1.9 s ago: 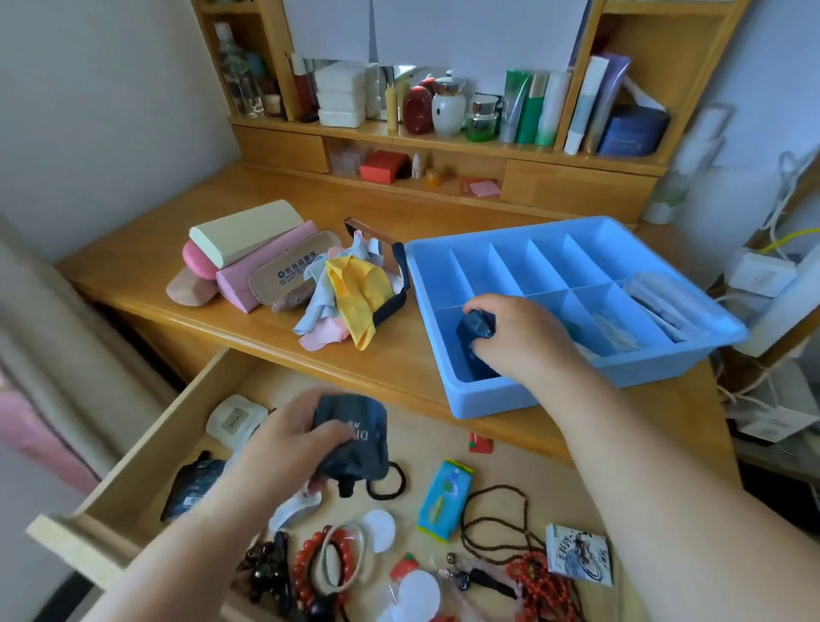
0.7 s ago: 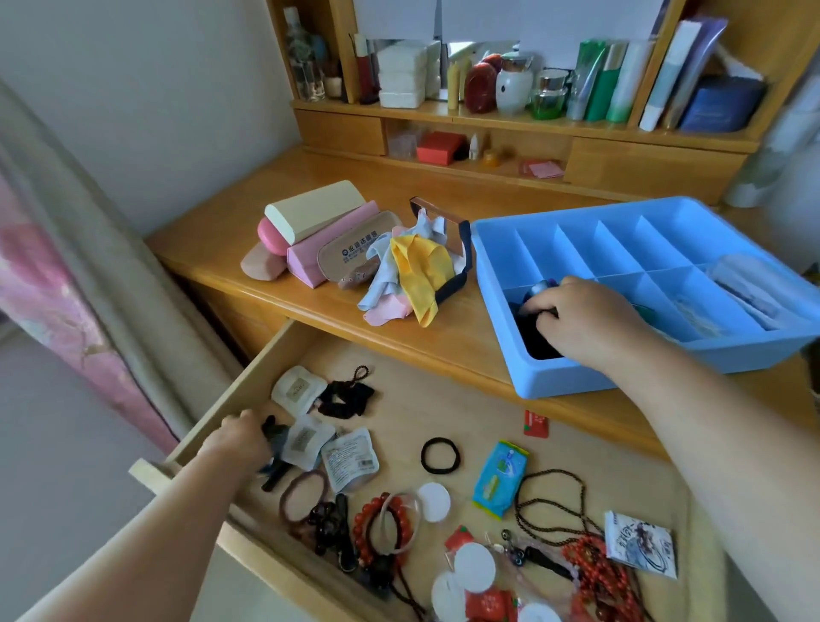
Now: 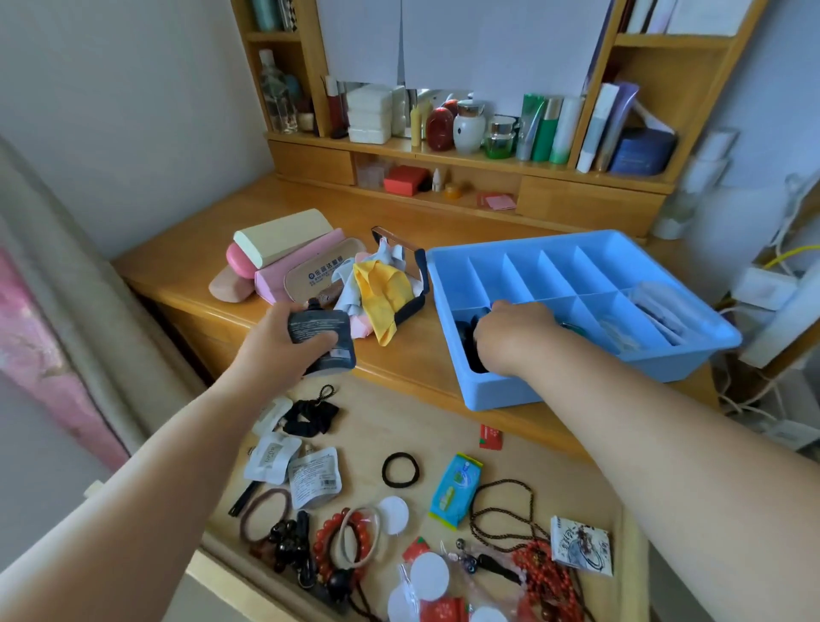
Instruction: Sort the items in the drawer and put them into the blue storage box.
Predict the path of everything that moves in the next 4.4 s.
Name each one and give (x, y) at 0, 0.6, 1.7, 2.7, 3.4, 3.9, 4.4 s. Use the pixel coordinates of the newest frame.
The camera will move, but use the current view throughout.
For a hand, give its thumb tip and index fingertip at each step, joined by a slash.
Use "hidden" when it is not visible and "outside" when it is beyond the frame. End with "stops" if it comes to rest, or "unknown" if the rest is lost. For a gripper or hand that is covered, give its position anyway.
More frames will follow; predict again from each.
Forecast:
blue divided storage box: (579, 314) (579, 314) (579, 314) (566, 336) (580, 344) (573, 320) (556, 330)
dark spouted pouch: (471, 340) (483, 362) hidden hidden hidden hidden hidden
dark spouted pouch with small print: (322, 340) (475, 322) (489, 333) (667, 317) stops
left hand: (333, 332)/(310, 313) (464, 308)/(453, 291) (491, 322)/(479, 311) (409, 334)/(406, 314) (485, 309)/(495, 319) (542, 356)/(541, 365) (525, 381)/(531, 392)
right hand: (505, 344)/(491, 342) (500, 352)/(485, 357) (497, 317)/(485, 300) (628, 373)/(663, 327) (672, 317)/(675, 276) (612, 377)/(652, 419) (619, 375)/(630, 403)

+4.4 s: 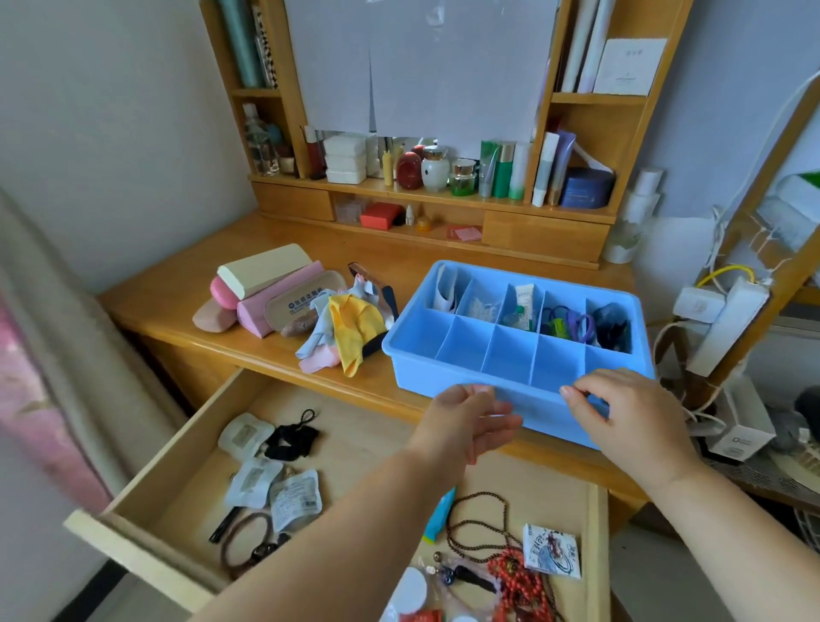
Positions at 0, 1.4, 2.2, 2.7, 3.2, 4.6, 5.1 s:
white sample pouch: (296, 499) (384, 497) (639, 376) hidden hidden (625, 392) (629, 393)
white sample pouch: (254, 482) (316, 498) (365, 443) (608, 341) hidden hidden hidden
white sample pouch with beige label: (245, 435) (245, 435) (245, 435) (245, 435) (245, 435) (342, 374) (608, 378)
left hand: (490, 391)/(495, 401) (319, 483)/(291, 455) (354, 435)/(356, 459) (604, 332)/(585, 329) (608, 364)/(593, 361) (344, 376)/(343, 366) (596, 349)/(622, 357)
right hand: (569, 381)/(581, 406) (385, 489)/(376, 500) (620, 373)/(631, 345) (622, 384)/(629, 382) (621, 388)/(591, 378) (632, 372)/(610, 375) (635, 368)/(652, 332)

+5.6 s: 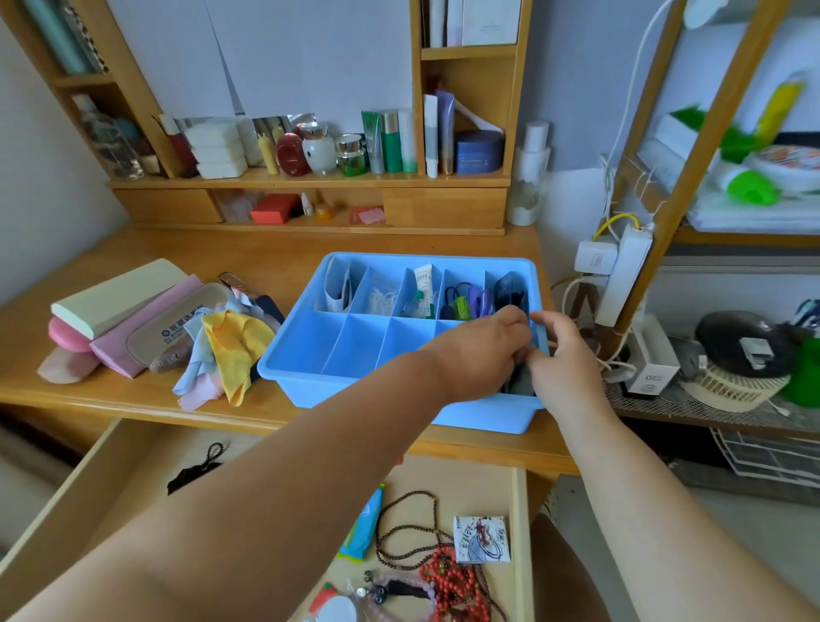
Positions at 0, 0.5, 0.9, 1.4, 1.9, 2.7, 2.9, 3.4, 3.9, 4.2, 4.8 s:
white sample pouch with beige label: (515, 372) (503, 364) (513, 370) (495, 362) (489, 368) stops
beige hair tie: hidden hidden hidden hidden (245, 618) (222, 555) (217, 552) (217, 556) (210, 564) stops
thin black hair tie: hidden hidden hidden hidden outside (223, 588) stops
wrapped round white pads: (294, 569) (294, 569) (294, 569) (294, 569) (294, 569) (294, 569) (294, 569) (304, 569) (373, 531) (344, 558) (410, 575)
left hand: (505, 352)/(513, 356) (510, 330)/(516, 319) (526, 333)/(494, 339) (491, 316)/(488, 321) (237, 573)/(255, 557) (199, 552)/(220, 551) (197, 549)/(216, 542) (213, 544)/(211, 516) (326, 598)/(318, 576) (320, 541)/(335, 541) outside/(321, 621)
right hand: (532, 348)/(530, 309) (532, 345)/(531, 308) (516, 353)/(528, 307) (518, 336)/(522, 312) (415, 571)/(410, 547) (367, 555)/(323, 518) (362, 568)/(357, 535) (300, 579)/(311, 537) (378, 527)/(372, 524) (347, 558)/(337, 544) (413, 576)/(411, 537)

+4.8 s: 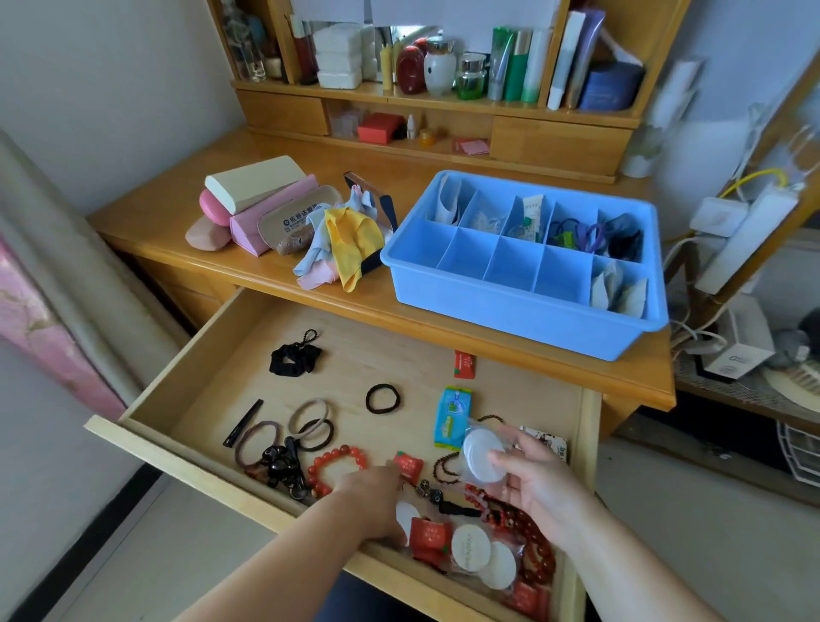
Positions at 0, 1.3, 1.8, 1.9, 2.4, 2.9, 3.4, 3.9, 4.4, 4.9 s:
wrapped round white pads: (483, 455) (538, 449) (528, 390) (525, 369) (554, 296) (559, 277) (549, 295) (545, 293) (549, 294) (546, 287)
wrapped round white pads with lettering: (483, 555) (499, 572) (464, 422) (463, 401) (474, 322) (481, 218) (489, 223) stops
left hand: (402, 538)/(392, 482) (489, 568)/(496, 542) (468, 415)/(478, 401) (469, 385)/(480, 379) (478, 301)/(490, 308) (477, 201)/(480, 210) (485, 203)/(484, 213) stops
right hand: (486, 457)/(485, 430) (544, 445)/(525, 432) (543, 391)/(521, 368) (537, 369)/(516, 344) (566, 299)/(547, 286) (557, 264)/(569, 266) (552, 272)/(546, 264) (572, 286)/(550, 299) (549, 300)/(561, 303) (546, 294)/(559, 280)

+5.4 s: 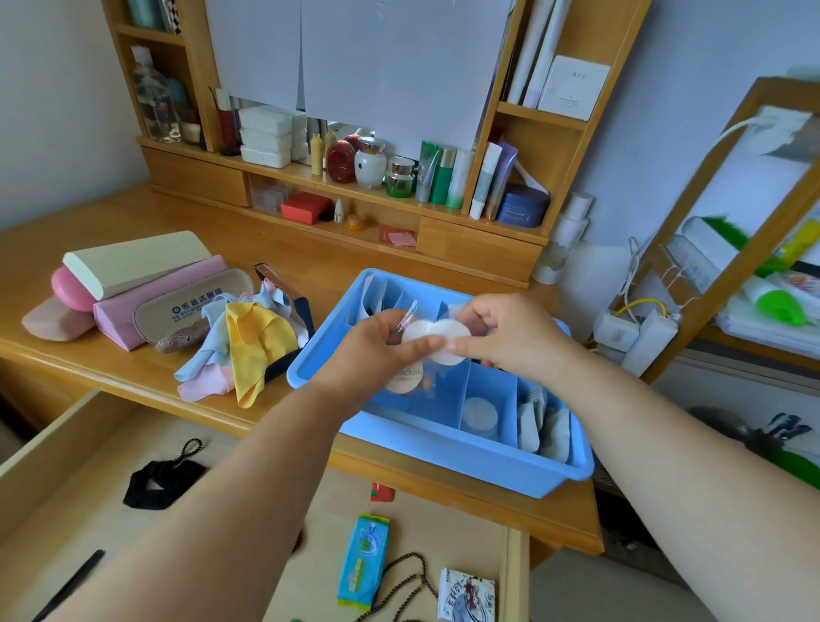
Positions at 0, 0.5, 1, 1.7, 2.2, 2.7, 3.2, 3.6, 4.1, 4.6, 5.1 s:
wrapped round white pads with lettering: (423, 351) (413, 354) (414, 352) (416, 352) (421, 361) (409, 373) (405, 366) (404, 360) (512, 383) (487, 405) (480, 402)
left hand: (444, 335)/(433, 334) (421, 325)/(421, 336) (423, 324)/(426, 332) (423, 325)/(425, 329) (438, 342)/(442, 337) (431, 333)/(434, 326) (417, 319)/(427, 319) (409, 312)/(423, 314) (406, 302)/(427, 315) (412, 317)/(425, 318) (419, 330)/(429, 325)
right hand: (441, 341)/(448, 331) (495, 366)/(501, 375) (476, 412)/(476, 406) (478, 414)/(481, 414) (443, 347)/(439, 331) (506, 369)/(511, 374) (488, 410)/(481, 403) (428, 329)/(439, 351) (506, 381)/(518, 382) (469, 413)/(484, 411) (483, 419)/(487, 411)

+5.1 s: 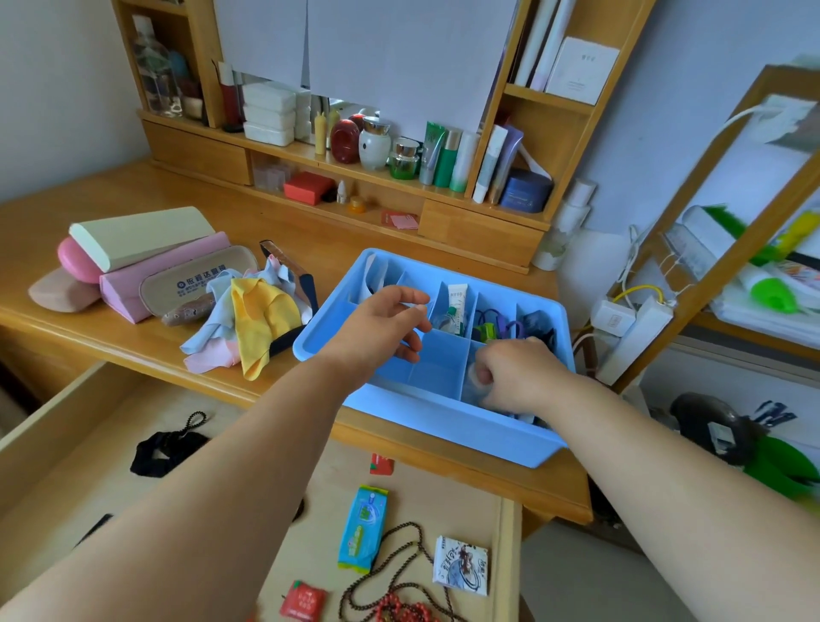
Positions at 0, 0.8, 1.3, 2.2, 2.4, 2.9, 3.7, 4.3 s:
white illustrated square sachet: (461, 564) (461, 564) (445, 569) (517, 357) (487, 381) (486, 404) stops
small red packet: (302, 600) (302, 600) (302, 600) (307, 593) (305, 586) (304, 605) (439, 616) (459, 598)
small red packet: hidden outside outside outside outside outside outside (462, 618)
left hand: (421, 307)/(430, 302) (252, 571)/(270, 567) outside (306, 586)/(318, 571) (306, 592)/(317, 575) (308, 612)/(307, 595) outside outside
right hand: (480, 394)/(484, 386) outside (436, 566)/(429, 558) (530, 355)/(519, 339) (492, 379)/(486, 383) (369, 586)/(363, 593) (422, 597)/(416, 587) (444, 580)/(439, 562)

